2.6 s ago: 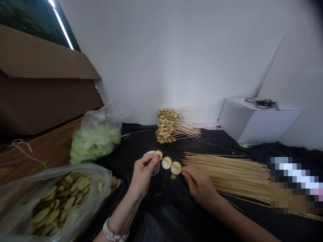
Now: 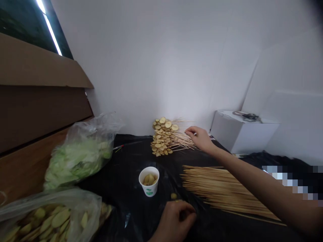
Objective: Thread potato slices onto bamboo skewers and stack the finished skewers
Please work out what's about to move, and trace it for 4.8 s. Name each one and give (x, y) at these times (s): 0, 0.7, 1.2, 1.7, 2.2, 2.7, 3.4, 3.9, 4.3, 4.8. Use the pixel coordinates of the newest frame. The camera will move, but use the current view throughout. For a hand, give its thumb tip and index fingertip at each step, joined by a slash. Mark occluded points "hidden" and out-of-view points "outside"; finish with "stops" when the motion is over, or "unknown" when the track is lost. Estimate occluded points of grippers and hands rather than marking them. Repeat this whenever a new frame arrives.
single bamboo skewer: hidden hidden hidden hidden hidden (201, 169) (188, 180) (186, 188) stops
white paper cup: (149, 182) (149, 182) (149, 182) (149, 182) (149, 182) (149, 182) (161, 183) (167, 188) (167, 189) (169, 191)
left hand: (193, 216)/(198, 215) (193, 225)/(198, 221) (193, 217)/(199, 219) (194, 216)/(199, 218) (192, 213)/(197, 216) (191, 207)/(192, 205) (156, 181)/(159, 169) (158, 187)/(170, 182) (157, 191)/(169, 186) (161, 194)/(171, 187)
right hand: (188, 132)/(185, 134) (175, 130)/(174, 132) (195, 152)/(192, 153) (206, 177)/(204, 180) (203, 176)/(203, 180) (200, 173)/(199, 176) (197, 184)/(191, 185) (195, 191)/(182, 186) stops

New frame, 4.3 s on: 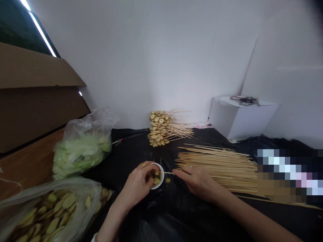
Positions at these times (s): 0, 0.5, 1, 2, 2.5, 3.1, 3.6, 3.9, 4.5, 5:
single bamboo skewer: (176, 174) (175, 174) (175, 173) (179, 165) (178, 167) (177, 171) (177, 172) (177, 172) (178, 173) (178, 175)
white paper cup: (156, 175) (156, 176) (154, 176) (145, 164) stops
half-moon potato slice: hidden hidden hidden (168, 181) (167, 174) (159, 169) (160, 169) (161, 169) (162, 170) (163, 171)
left hand: (149, 178)/(160, 173) (153, 179)/(162, 173) (155, 172)/(157, 173) (168, 177)/(171, 178) (168, 175)/(167, 173) (159, 168)/(158, 168) (161, 169)/(160, 169) (161, 169)/(160, 169) (164, 170)/(163, 170) (165, 171)/(165, 170)
right hand: (186, 177)/(173, 173) (185, 177)/(173, 173) (185, 177)/(173, 171) (190, 170)/(178, 163) (186, 171)/(177, 167) (184, 173)/(177, 172) (184, 176)/(176, 173) (184, 176)/(176, 174) (186, 178)/(181, 181) (185, 178)/(182, 183)

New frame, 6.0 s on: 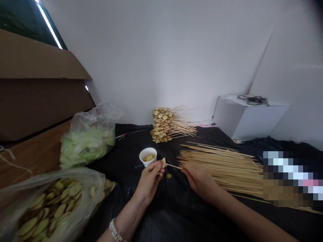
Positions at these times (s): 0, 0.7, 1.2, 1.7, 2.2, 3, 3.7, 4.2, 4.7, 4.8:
half-moon potato slice: (164, 163) (165, 164) (166, 165) (167, 165) (168, 166) (170, 167) (167, 168) (167, 167) (169, 168) (169, 169)
left hand: (164, 164)/(164, 163) (167, 165)/(167, 166) (168, 166)/(168, 167) (170, 167)/(170, 169) (171, 168)/(171, 170) (171, 168)/(173, 172) (167, 165)/(170, 167) (168, 166)/(170, 168) (170, 166)/(173, 170) (170, 166)/(172, 171)
right hand: (184, 170)/(184, 176) (185, 173)/(184, 178) (185, 174)/(184, 180) (184, 173)/(184, 179) (184, 173)/(184, 180) (182, 173)/(183, 180) (184, 175)/(182, 180) (185, 179)/(181, 182) (180, 175)/(179, 181) (181, 177)/(179, 182)

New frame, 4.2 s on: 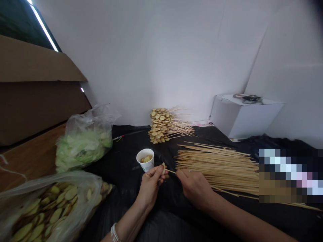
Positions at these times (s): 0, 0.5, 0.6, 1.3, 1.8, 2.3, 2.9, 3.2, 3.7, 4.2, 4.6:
half-moon potato slice: (164, 168) (166, 168) (166, 169) (172, 168) (173, 167) (173, 167) (173, 168) (172, 169) (172, 169) (172, 170) (171, 173)
small potato slice piece: hidden hidden hidden (160, 175) (162, 170) (161, 169) (147, 155) (148, 156) (149, 157) stops
left hand: (164, 166)/(167, 169) (167, 166)/(170, 170) (167, 167)/(169, 172) (161, 165)/(166, 164) (165, 177)/(166, 160) (164, 165)/(166, 161) (149, 158)/(149, 155) (149, 157)/(149, 154) (151, 158)/(150, 155) (152, 159)/(152, 156) (154, 161)/(153, 157)
right hand: (182, 179)/(178, 182) (177, 175)/(177, 181) (178, 177)/(177, 182) (180, 171)/(178, 177) (181, 170)/(180, 177) (181, 170)/(180, 176) (181, 172)/(177, 176) (181, 173)/(176, 175) (181, 173)/(176, 176) (180, 174)/(176, 177) (179, 176)/(176, 183)

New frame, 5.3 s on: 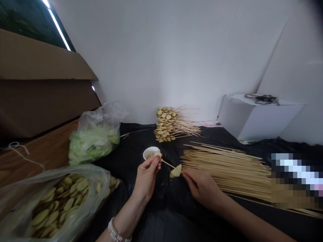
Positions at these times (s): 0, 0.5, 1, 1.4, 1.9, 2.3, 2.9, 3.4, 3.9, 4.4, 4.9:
small potato slice piece: (158, 156) (160, 156) (161, 158) (162, 158) (162, 159) (163, 160) (162, 159) (162, 160) (168, 163) (171, 165) (171, 167)
left hand: (161, 158)/(161, 156) (163, 159)/(163, 158) (165, 160)/(165, 159) (166, 161)/(166, 161) (167, 162)/(168, 164) (167, 162)/(168, 164) (167, 162)/(168, 162) (167, 162)/(168, 162) (172, 165)/(173, 170) (174, 167)/(177, 169) (177, 169)/(179, 174)
right hand: (186, 175)/(181, 181) (185, 176)/(184, 185) (185, 175)/(185, 185) (186, 175)/(186, 182) (186, 175)/(186, 183) (183, 176)/(186, 185) (189, 173)/(185, 179) (188, 175)/(184, 181) (185, 176)/(182, 183) (183, 175)/(186, 186) (184, 176)/(182, 184)

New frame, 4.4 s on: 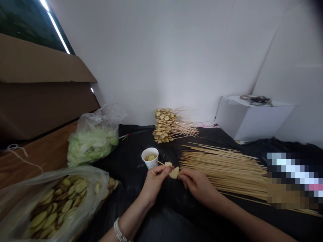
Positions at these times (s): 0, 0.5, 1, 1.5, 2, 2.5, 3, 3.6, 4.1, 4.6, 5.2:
single bamboo skewer: (178, 174) (178, 174) (181, 168) (180, 168) (179, 170) (179, 170) (181, 167) (180, 169) stops
half-moon potato slice: (174, 173) (175, 173) (178, 167) (177, 168) (176, 169) (176, 169) (177, 166) (176, 168) stops
small rounded potato slice: hidden hidden hidden hidden hidden (150, 161) (152, 154) (150, 154) (152, 155) stops
left hand: (172, 167)/(175, 169) (174, 169)/(177, 174) (149, 156)/(152, 154) (146, 159)/(148, 157) (148, 160)/(146, 160) (149, 160)/(149, 161) (152, 154)/(152, 154) (152, 155)/(152, 153) (154, 155)/(154, 155) (155, 156)/(156, 156) (158, 158)/(158, 158)
right hand: (181, 175)/(183, 185) (182, 176)/(180, 184) (185, 170)/(182, 176) (185, 172)/(181, 176) (184, 173)/(180, 177) (185, 173)/(180, 177) (186, 170)/(183, 176) (185, 172)/(179, 176) (185, 172)/(180, 175) (185, 173)/(179, 175) (185, 174)/(180, 178)

